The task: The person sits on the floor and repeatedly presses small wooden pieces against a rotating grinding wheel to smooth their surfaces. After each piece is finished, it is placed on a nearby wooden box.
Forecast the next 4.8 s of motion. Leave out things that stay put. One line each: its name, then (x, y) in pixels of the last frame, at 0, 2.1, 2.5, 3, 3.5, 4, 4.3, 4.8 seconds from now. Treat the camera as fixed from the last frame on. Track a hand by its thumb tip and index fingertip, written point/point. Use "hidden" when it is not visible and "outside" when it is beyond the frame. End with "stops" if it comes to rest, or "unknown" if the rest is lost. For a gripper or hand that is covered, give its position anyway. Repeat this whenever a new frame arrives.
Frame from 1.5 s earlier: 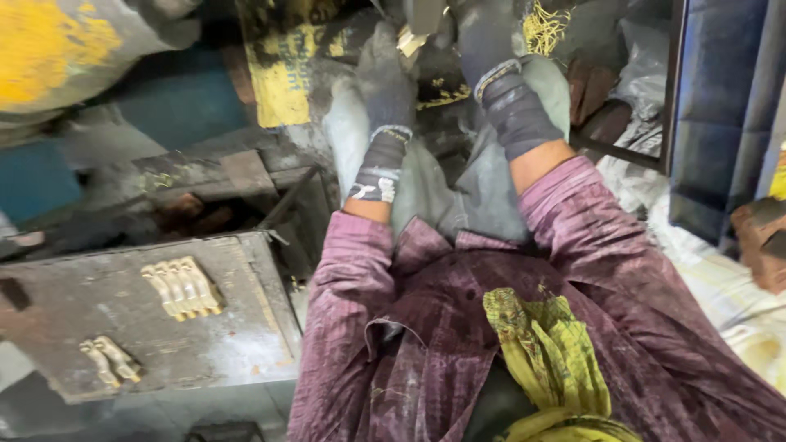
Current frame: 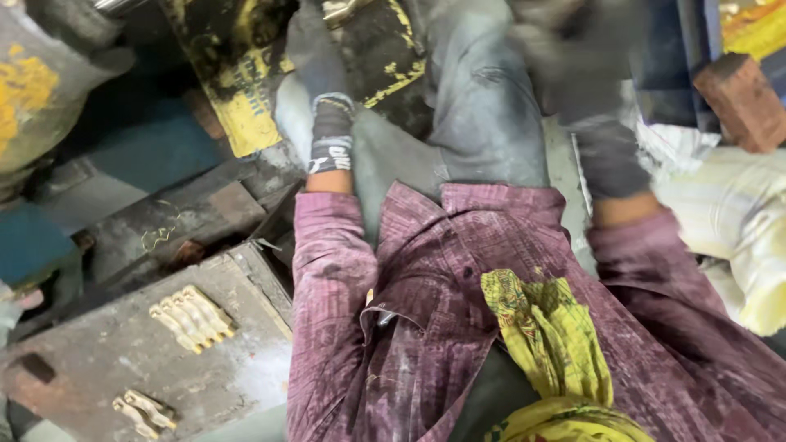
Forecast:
brass lever handle: (344, 10) (382, 37) outside outside outside outside outside (332, 25)
left hand: (305, 10)/(318, 7) (321, 18)/(347, 15) (326, 1)/(361, 1) (380, 26)/(349, 6) (377, 38)/(344, 12) (381, 26)/(373, 38) (369, 19)/(330, 8) (311, 60)/(273, 25)
right hand: (533, 42)/(561, 18) (463, 68)/(462, 20) (410, 1)/outside (423, 3)/(435, 4) (386, 2)/outside (372, 1)/outside (372, 5)/outside (347, 33)/(351, 25)

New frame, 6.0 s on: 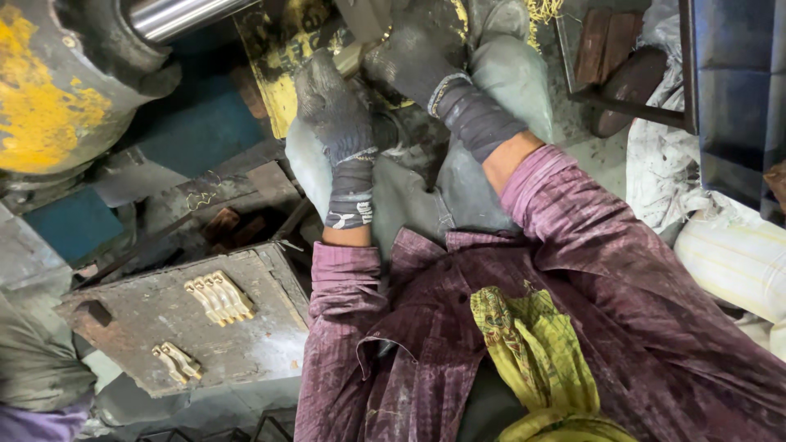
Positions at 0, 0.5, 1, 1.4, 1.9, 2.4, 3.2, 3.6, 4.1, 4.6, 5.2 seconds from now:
brass lever handle: (356, 53) (369, 49) (445, 71) (426, 107) (443, 32) (444, 29) (419, 35) (419, 34) (389, 63) (355, 59) (351, 59)
left hand: (348, 82)/(326, 53) (366, 84)/(344, 60) (401, 97)/(396, 74) (372, 61)/(403, 63) (388, 27)/outside (431, 27)/(388, 11) (412, 55)/(383, 25) (408, 36)/(375, 16) (359, 88)/(333, 53) (325, 85)/(313, 62) (324, 74)/(311, 51)
right hand: (370, 55)/(366, 39) (381, 51)/(389, 25) (422, 108)/(409, 91) (430, 144)/(428, 103) (454, 51)/(456, 24) (444, 51)/(454, 19) (409, 57)/(407, 32) (418, 45)/(420, 27) (399, 88)/(399, 64) (349, 90)/(353, 60) (357, 78)/(378, 74)

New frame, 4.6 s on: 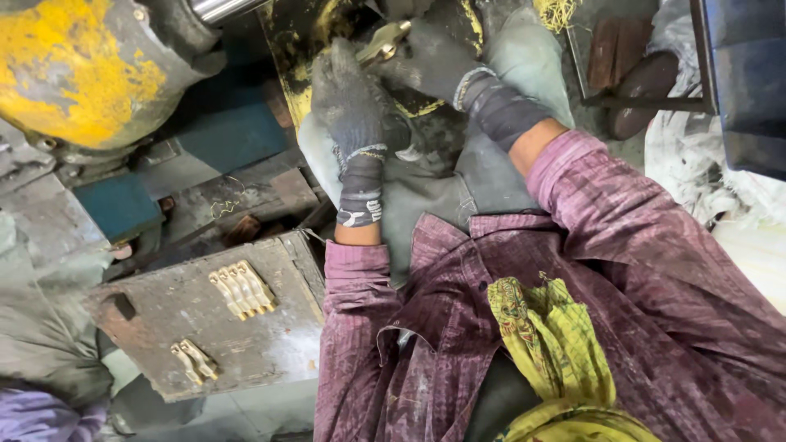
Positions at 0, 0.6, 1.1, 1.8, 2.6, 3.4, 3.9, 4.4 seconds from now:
brass lever handle: (383, 43) (379, 47) (393, 42) (401, 40) (439, 69) (438, 46) (432, 36) (419, 71)
left hand: (354, 71)/(344, 50) (354, 58)/(343, 36) (371, 47)/(360, 20) (375, 59)/(357, 29) (406, 28)/(418, 14) (440, 33)/(420, 13) (430, 21)/outside (383, 88)/(367, 68)
right hand: (378, 68)/(381, 43) (383, 67)/(402, 65) (395, 51)/(399, 30) (392, 53)/(401, 25) (428, 99)/(432, 59) (412, 62)/(428, 37) (405, 40)/(430, 30) (430, 99)/(436, 78)

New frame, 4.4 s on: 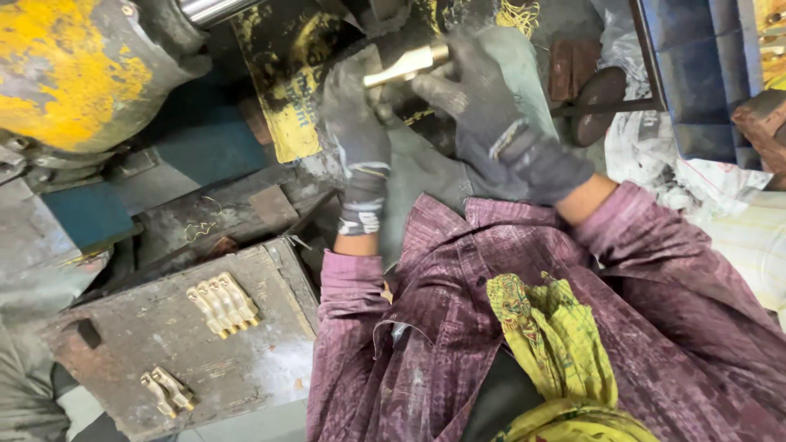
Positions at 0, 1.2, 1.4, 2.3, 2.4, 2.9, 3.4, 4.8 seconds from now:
brass lever handle: (407, 65) (414, 42) (414, 43) (423, 40) (415, 37) (405, 81) (423, 88) (409, 42)
left hand: (370, 86)/(354, 68) (394, 30)/(394, 21) (393, 26)/(376, 17) (416, 38)/(413, 21) (400, 25)/(400, 13) (351, 83)/(351, 58) (377, 104)/(382, 63) (384, 19)/(398, 15)
right hand: (421, 85)/(424, 68) (425, 66)/(420, 45) (416, 63)/(409, 48) (409, 49)/(418, 39) (405, 50)/(412, 41) (424, 98)/(412, 68) (442, 103)/(435, 69) (405, 58)/(397, 37)

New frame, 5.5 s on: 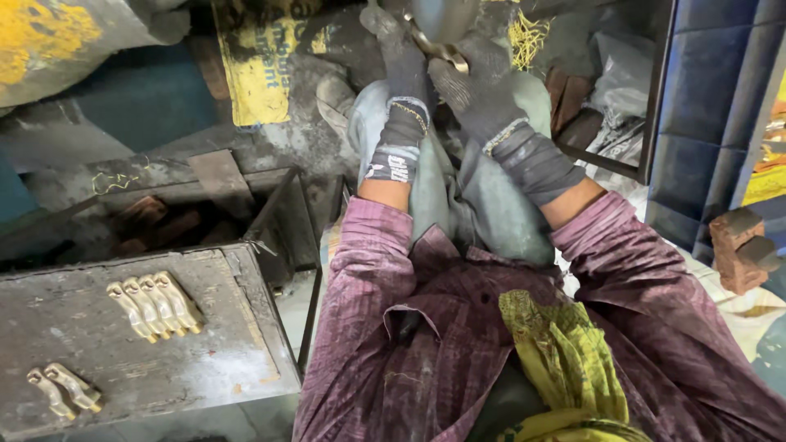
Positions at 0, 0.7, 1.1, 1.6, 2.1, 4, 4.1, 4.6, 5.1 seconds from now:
brass lever handle: (437, 49) (437, 119) (450, 127) (451, 125) (493, 118) (431, 130) (406, 157) (182, 282) (165, 319)
left hand: (433, 28)/(424, 2) (376, 119)/(373, 82) (386, 124)/(392, 92) (384, 135)/(385, 96) (423, 118)/(420, 96) unknown
right hand: (436, 76)/(443, 59) (462, 152)/(459, 115) (467, 153)/(473, 110) (468, 153)/(480, 115) (469, 143)/(464, 129) (439, 145)/(426, 121) (416, 170)/(404, 148) (458, 144)/(452, 127) (482, 121)/(475, 99)

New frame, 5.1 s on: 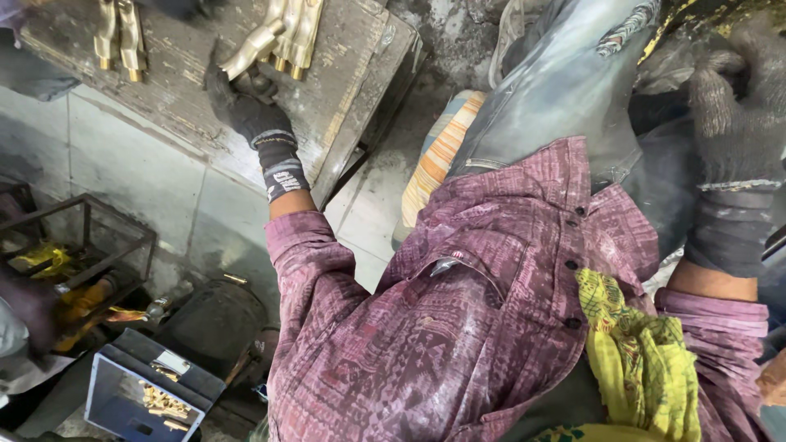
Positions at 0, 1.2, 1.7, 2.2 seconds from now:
left hand: (214, 70)/(211, 50) outside outside outside
right hand: (710, 84)/(732, 55) (717, 131)/(746, 111) unknown

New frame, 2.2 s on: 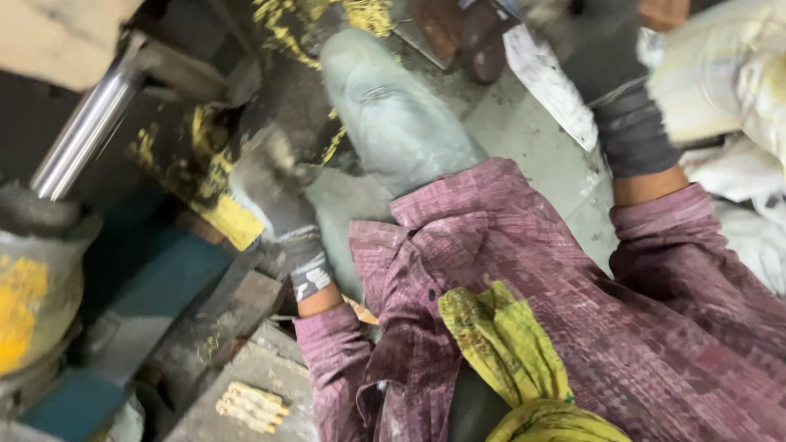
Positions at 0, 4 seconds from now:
left hand: (265, 159)/(271, 143) (238, 154)/(224, 136)

